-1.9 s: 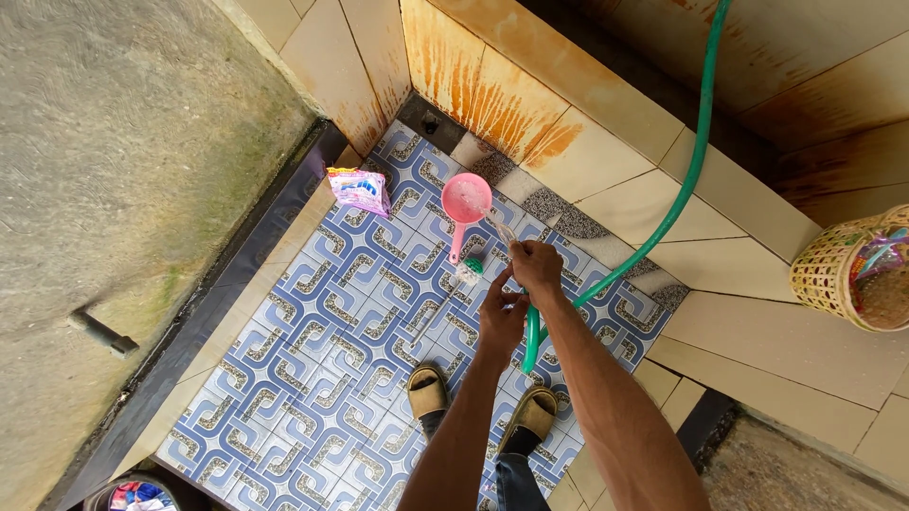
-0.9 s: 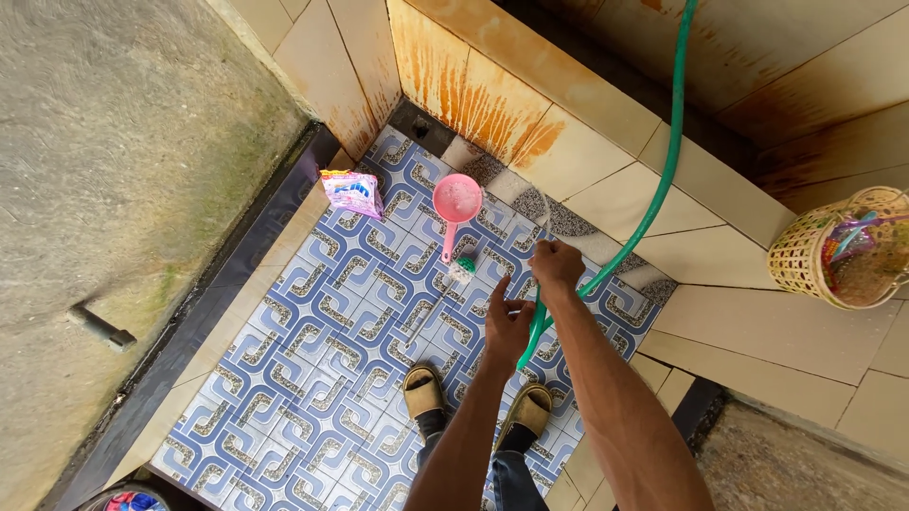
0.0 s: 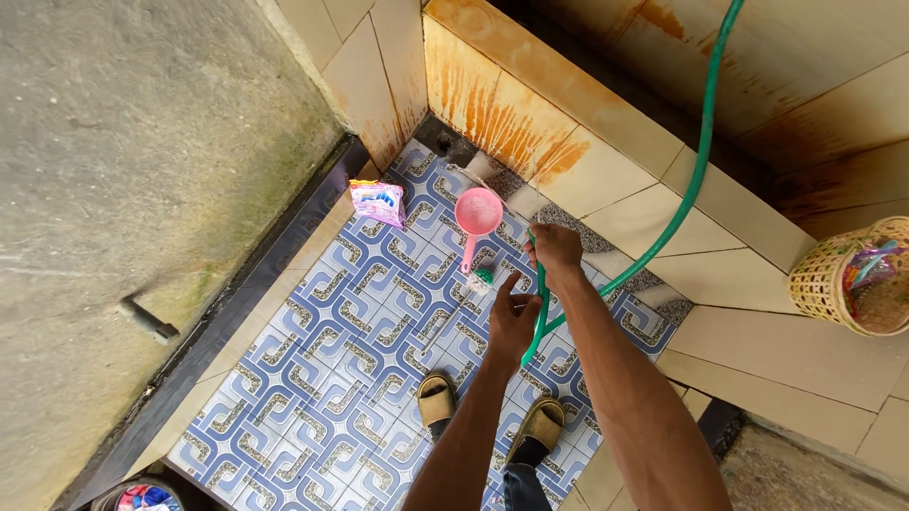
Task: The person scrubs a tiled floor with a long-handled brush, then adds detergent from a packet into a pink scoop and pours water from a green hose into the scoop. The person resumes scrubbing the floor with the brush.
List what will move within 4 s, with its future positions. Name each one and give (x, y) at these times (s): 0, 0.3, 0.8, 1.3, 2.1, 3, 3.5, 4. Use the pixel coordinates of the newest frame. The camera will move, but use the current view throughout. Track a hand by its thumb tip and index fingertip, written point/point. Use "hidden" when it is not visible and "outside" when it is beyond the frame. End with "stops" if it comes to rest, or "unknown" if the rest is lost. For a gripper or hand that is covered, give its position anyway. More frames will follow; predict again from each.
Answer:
green hose: (659, 246) (661, 229) (671, 221) (650, 243) (650, 229) (571, 308) (674, 211) (660, 151)
left hand: (538, 300)/(518, 276) (506, 288)/(486, 266) (493, 286)/(474, 264) (547, 316)/(529, 290) (579, 335)/(580, 321) (752, 44)/(726, 26) outside/(839, 22) outside
right hand: (534, 225)/(526, 236) (495, 211)/(489, 223) (497, 200)/(488, 213) (567, 239)/(552, 248) (601, 227)/(585, 244) (673, 193)/(661, 167) outside outside

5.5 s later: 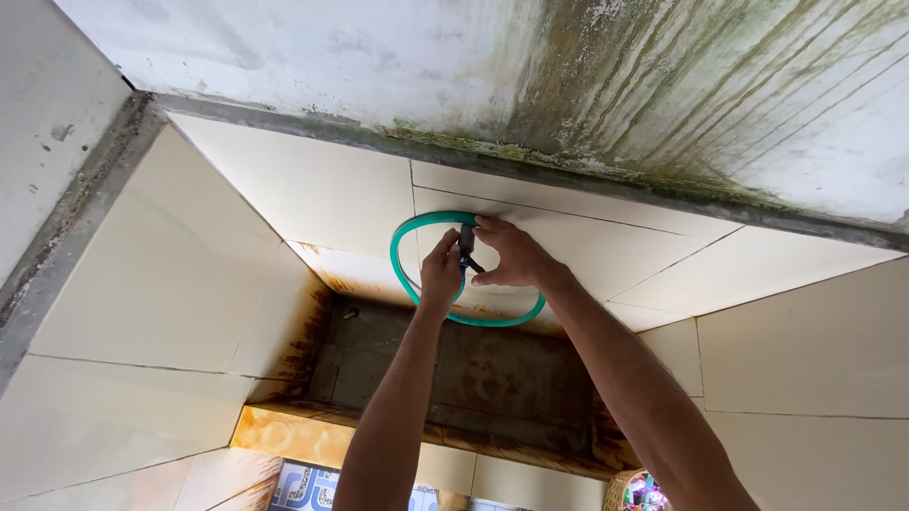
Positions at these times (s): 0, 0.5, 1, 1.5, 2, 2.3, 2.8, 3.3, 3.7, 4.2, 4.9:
green hose: (504, 322) (513, 344) (492, 332) (507, 328) stops
left hand: (454, 247)/(450, 229) (455, 254)/(455, 236) (456, 283)/(452, 263) (458, 406)/(447, 375) outside/(445, 489) outside outside outside outside outside outside
right hand: (471, 278)/(472, 227) (483, 265)/(476, 228) (493, 292)/(498, 263) (506, 418)/(514, 374) (517, 507)/(531, 451) outside outside outside outside outside outside

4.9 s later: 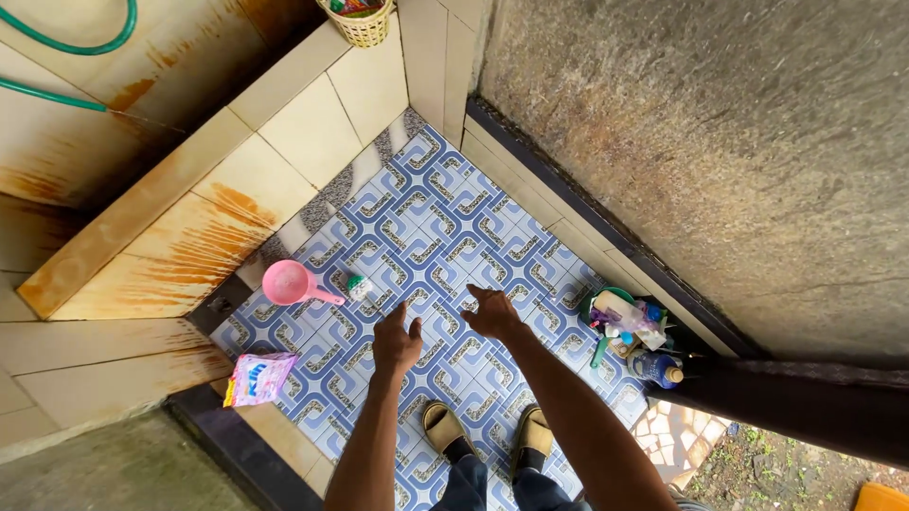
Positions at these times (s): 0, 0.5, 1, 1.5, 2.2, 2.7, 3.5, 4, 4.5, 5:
long-handled green and white brush: (378, 311) (378, 311) (378, 311) (407, 305) (504, 282) (568, 292) (474, 256) (549, 263) (537, 264) (423, 282)
left hand: (417, 320)/(403, 304) (436, 338)/(424, 330) (415, 328)/(408, 326) (411, 301)/(409, 300) (501, 263)/(503, 264) (563, 272)/(557, 265) (468, 246)/(460, 237) (544, 247)/(541, 240) (537, 249)/(540, 249) (419, 275)/(409, 267)
right hand: (462, 315)/(468, 287) (474, 323)/(477, 302) (429, 309)/(426, 300) (420, 320)/(422, 307) (504, 278)/(508, 275) (567, 288)/(565, 280) (474, 257)/(469, 251) (549, 264)/(546, 256) (538, 260)/(537, 252) (430, 282)/(428, 273)

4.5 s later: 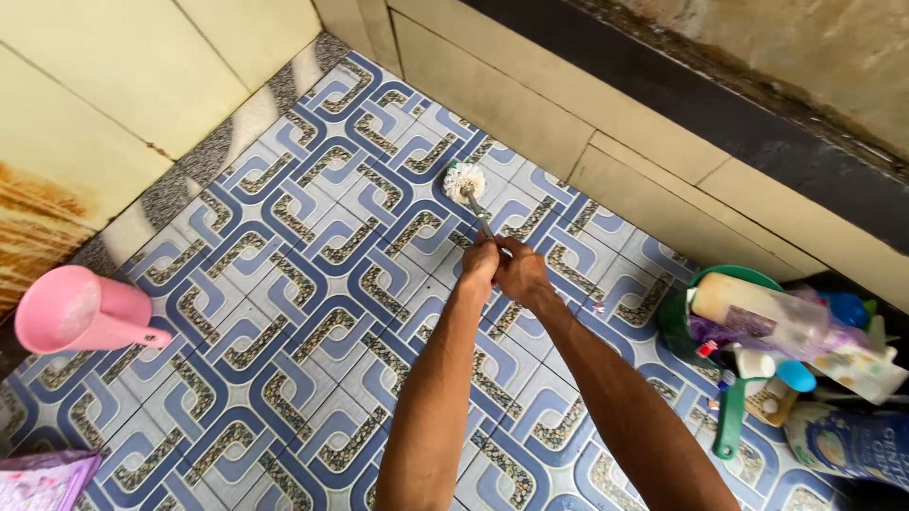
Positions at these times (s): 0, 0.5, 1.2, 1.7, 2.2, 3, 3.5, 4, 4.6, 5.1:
long-handled green and white brush: (486, 230) (247, 295) (442, 238) (506, 242) (360, 248) (394, 253) (279, 315) (164, 361) (348, 255) (406, 270)
left hand: (493, 241)/(500, 244) (291, 302)/(279, 291) (451, 247)/(445, 233) (500, 248)/(493, 237) (381, 260)/(374, 248) (418, 262)/(414, 251) (327, 307)/(321, 297) (242, 346)/(240, 336) (388, 259)/(385, 248) (426, 271)/(425, 263)
right hand: (494, 250)/(492, 240) (297, 308)/(298, 292) (446, 271)/(448, 254) (495, 273)/(496, 255) (379, 280)/(378, 265) (410, 281)/(411, 265) (316, 320)/(316, 312) (248, 370)/(247, 347) (382, 297)/(387, 266) (417, 303)/(420, 282)

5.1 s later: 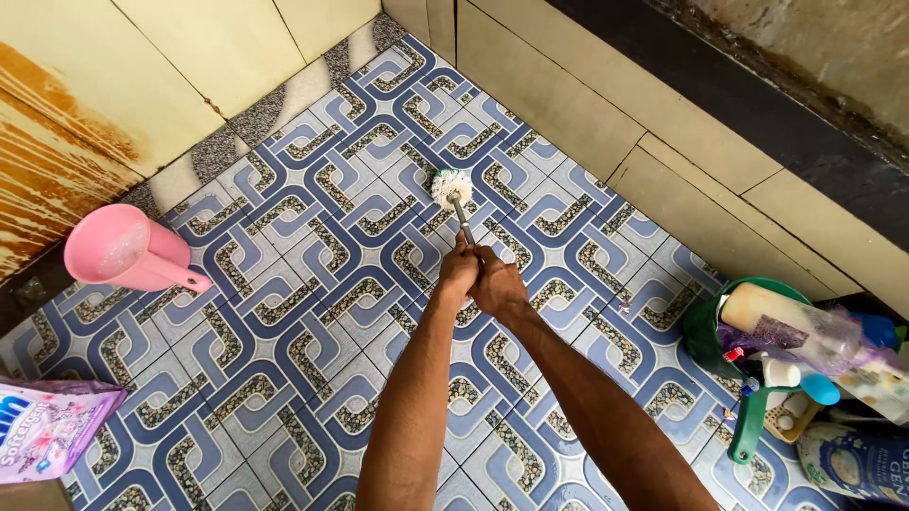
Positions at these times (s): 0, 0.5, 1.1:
long-handled green and white brush: (469, 236) (435, 241) (414, 245)
left hand: (474, 245)/(472, 238) (441, 260)/(431, 250) (422, 264)/(426, 258)
right hand: (466, 273)/(470, 254) (438, 265)/(439, 260) (469, 268)/(470, 249)

